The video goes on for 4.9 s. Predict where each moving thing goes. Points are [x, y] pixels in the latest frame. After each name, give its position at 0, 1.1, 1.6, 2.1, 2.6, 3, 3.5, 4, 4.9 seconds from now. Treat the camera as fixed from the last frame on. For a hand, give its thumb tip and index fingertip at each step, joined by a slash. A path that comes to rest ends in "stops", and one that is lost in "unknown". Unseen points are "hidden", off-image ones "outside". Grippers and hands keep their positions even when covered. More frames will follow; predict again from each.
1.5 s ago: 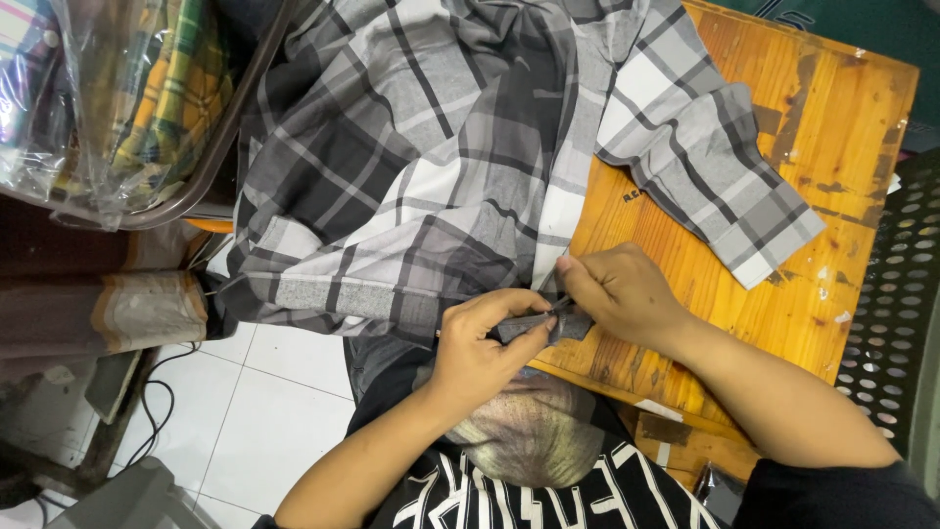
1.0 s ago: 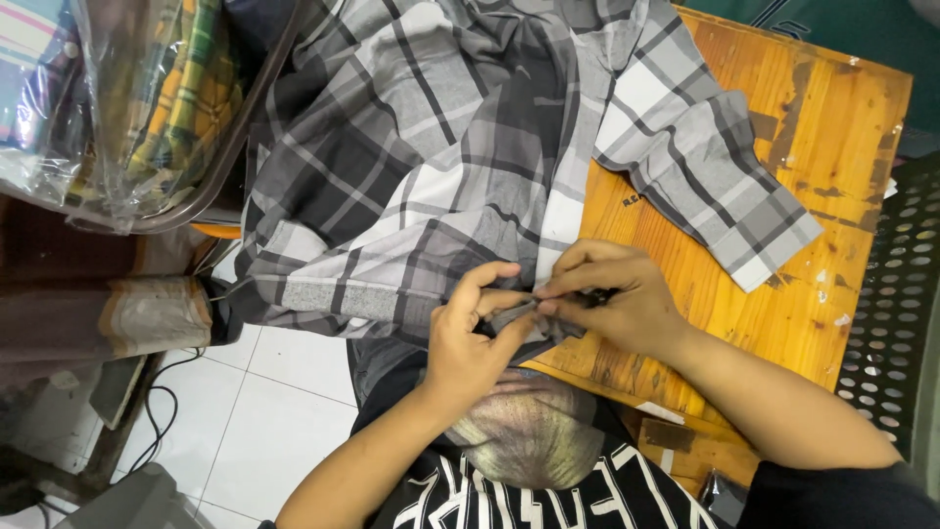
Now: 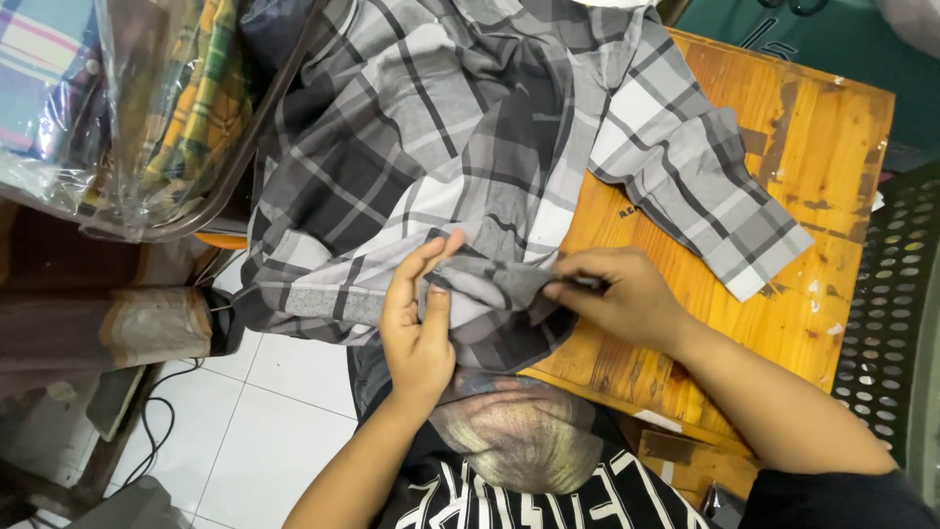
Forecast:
grey plaid shirt: [455, 179] [459, 183] [468, 187] [469, 212] [485, 232] [480, 272] [523, 319] [499, 326] [472, 299]
small black thread snips: [586, 282] [654, 220] [826, 206] hidden hidden hidden hidden hidden hidden
left hand: [434, 279]/[441, 242] [484, 289]/[474, 272] [450, 335]/[399, 274] [338, 359]/[347, 360] [470, 388]/[514, 345] [448, 383]/[406, 296] [476, 361]/[504, 321] [367, 247]/[372, 221] [423, 281]/[389, 250]
right hand: [547, 296]/[549, 280] [616, 211]/[614, 215] [790, 192]/[763, 244] [777, 349]/[769, 345] [576, 403]/[654, 384] [609, 366]/[639, 380] [704, 276]/[719, 252] [457, 348]/[485, 355] [561, 304]/[586, 270]

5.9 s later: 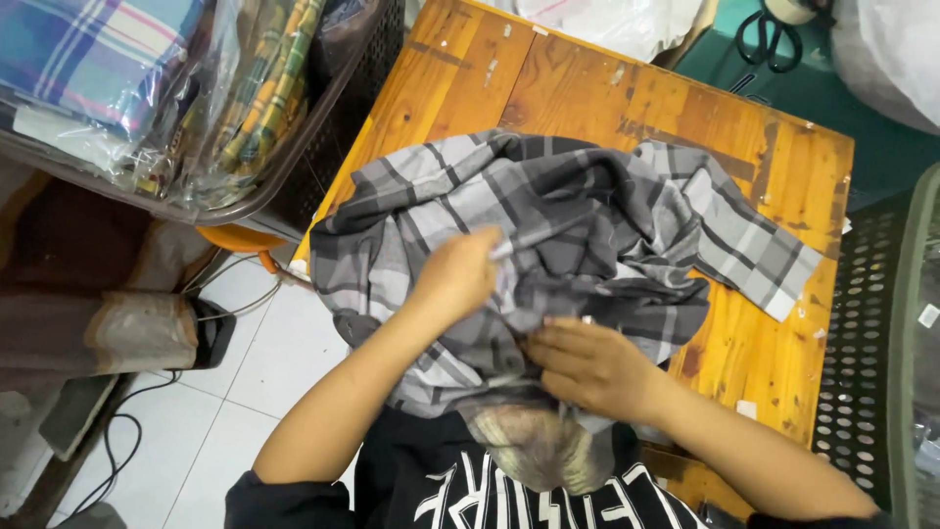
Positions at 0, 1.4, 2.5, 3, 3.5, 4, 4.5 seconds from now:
left hand: [492, 268]/[495, 248] [443, 358]/[395, 269] [381, 248]/[376, 249] [375, 242]/[391, 208] [441, 187]/[412, 146] [361, 270]/[390, 216] [361, 279]/[405, 258]
right hand: [531, 378]/[548, 379] [678, 220]/[697, 221] [635, 301]/[684, 309] [645, 134]/[689, 147] [652, 127]/[674, 131] [666, 214]/[648, 221] [651, 222]/[665, 233]

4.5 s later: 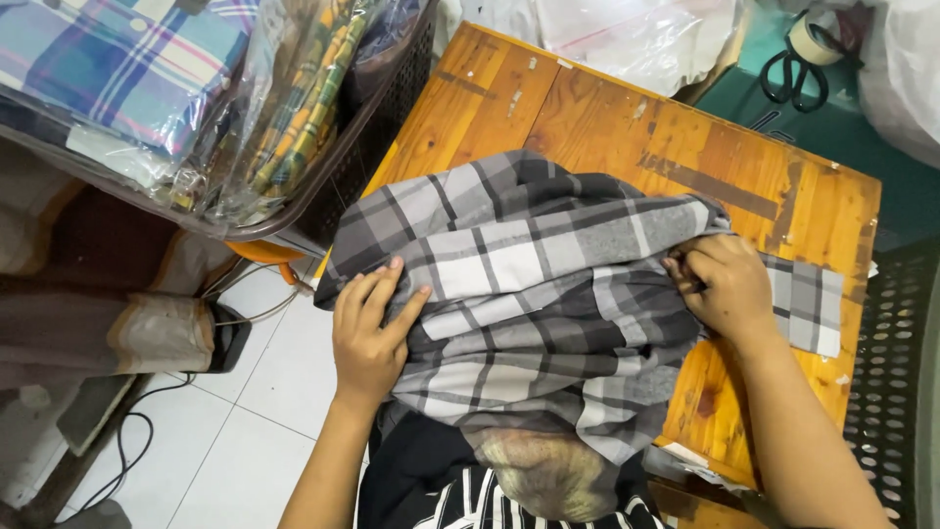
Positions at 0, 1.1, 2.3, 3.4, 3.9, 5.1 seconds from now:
small black thread snips: hidden [678, 285] [667, 302] [644, 238] stops
left hand: [381, 305]/[425, 286] [507, 263]/[495, 225] [468, 344]/[459, 327] [513, 325]/[503, 285] [502, 422]/[490, 415] [435, 406]/[433, 404]
right hand: [672, 260]/[686, 272] [644, 278]/[683, 303] [629, 287]/[661, 312] [629, 212]/[647, 242] [627, 210]/[647, 240] [619, 216]/[645, 246]

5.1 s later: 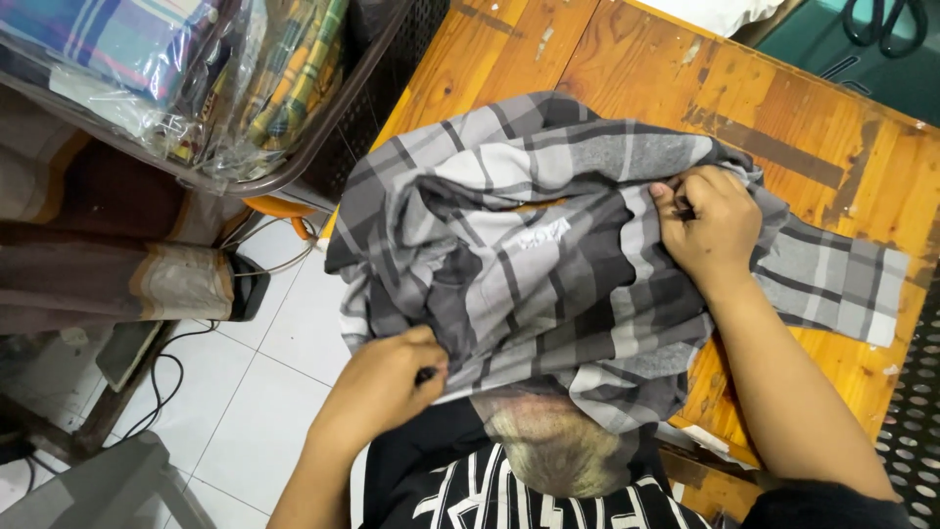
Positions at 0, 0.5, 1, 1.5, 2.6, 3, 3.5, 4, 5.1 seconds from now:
small black thread snips: [683, 207] [663, 260] [667, 276] [588, 308] [606, 332] [614, 319] [624, 303] [634, 288] [607, 318]
left hand: [444, 379]/[442, 377] [502, 284]/[490, 239] [513, 323]/[514, 315] [525, 319]/[517, 315] [541, 294]/[545, 299] [546, 295]/[549, 295] [541, 299]/[545, 292] [540, 291]/[551, 295] [553, 298]/[549, 268]
right hand: [658, 180]/[686, 215] [617, 234]/[661, 257] [621, 282]/[674, 285] [547, 288]/[583, 300] [556, 291]/[581, 314] [569, 325]/[575, 329] [561, 316]/[582, 324] [579, 277]/[634, 298] [597, 310]/[597, 283]

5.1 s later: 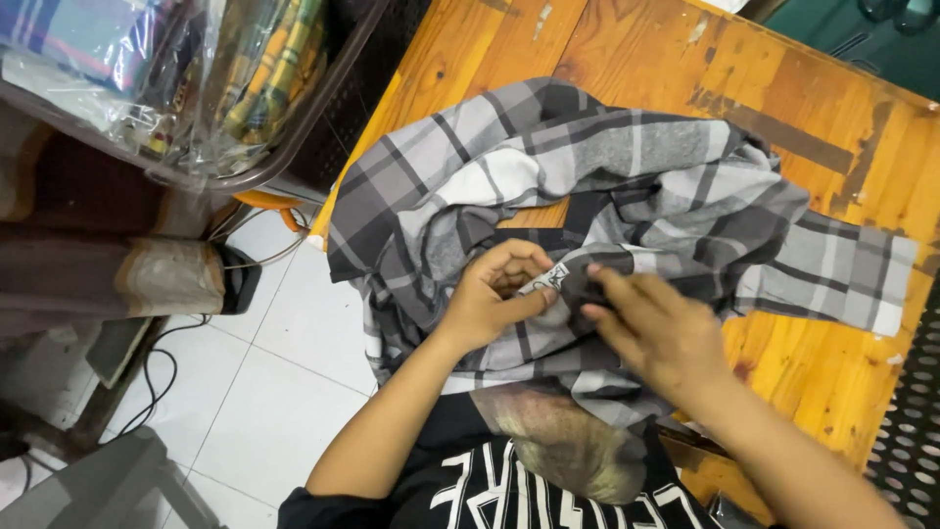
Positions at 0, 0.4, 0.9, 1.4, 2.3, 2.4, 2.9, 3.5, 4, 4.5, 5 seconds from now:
small black thread snips: [610, 318] [600, 331] [584, 317] [581, 313] [564, 300] stops
right hand: [599, 308]/[598, 281] [579, 324]/[597, 312] [567, 308]/[581, 301] [563, 302]/[579, 298] [560, 302]/[565, 295] [561, 302]/[565, 297] [564, 305]/[563, 302] stops

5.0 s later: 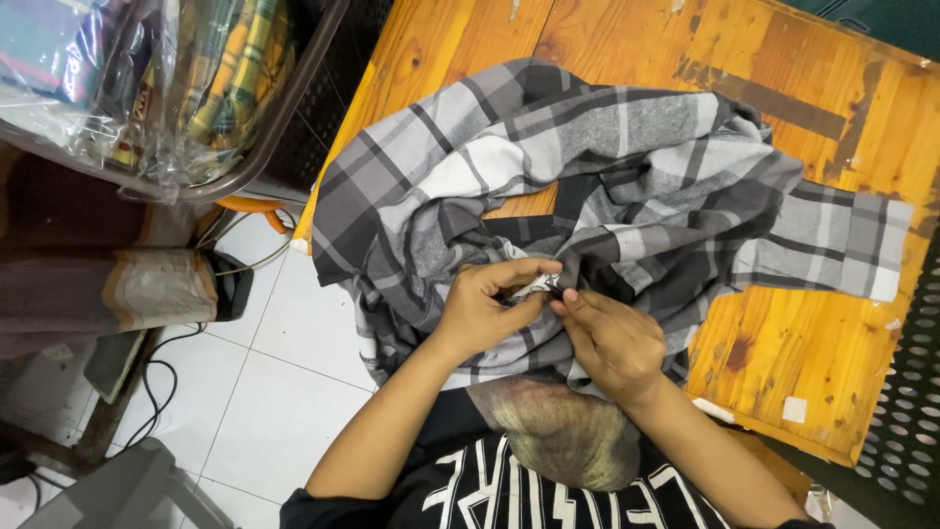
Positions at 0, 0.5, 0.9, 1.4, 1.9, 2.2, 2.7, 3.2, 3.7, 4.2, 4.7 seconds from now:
small black thread snips: [561, 294] [563, 294] [576, 296] [581, 299] [571, 296] [566, 295] [560, 297] [557, 297] [560, 296] [567, 295] [593, 306]
left hand: [543, 293]/[556, 262] [546, 290]/[560, 256] [548, 289]/[545, 278] [553, 290]/[553, 276] [548, 294]/[553, 279] [547, 296]/[555, 288] [545, 294]/[552, 288] [544, 295]/[549, 288] [545, 296]/[553, 287] [546, 296]/[551, 287] [550, 306]/[549, 273]
right hand: [558, 298]/[561, 296] [552, 298]/[564, 291] [562, 293]/[574, 288] [563, 292]/[578, 286] [557, 296]/[571, 294] [556, 298]/[570, 296] [558, 298]/[565, 294] [561, 299]/[556, 296] [560, 297]/[562, 294] [558, 301]/[574, 295] [563, 298]/[570, 285]

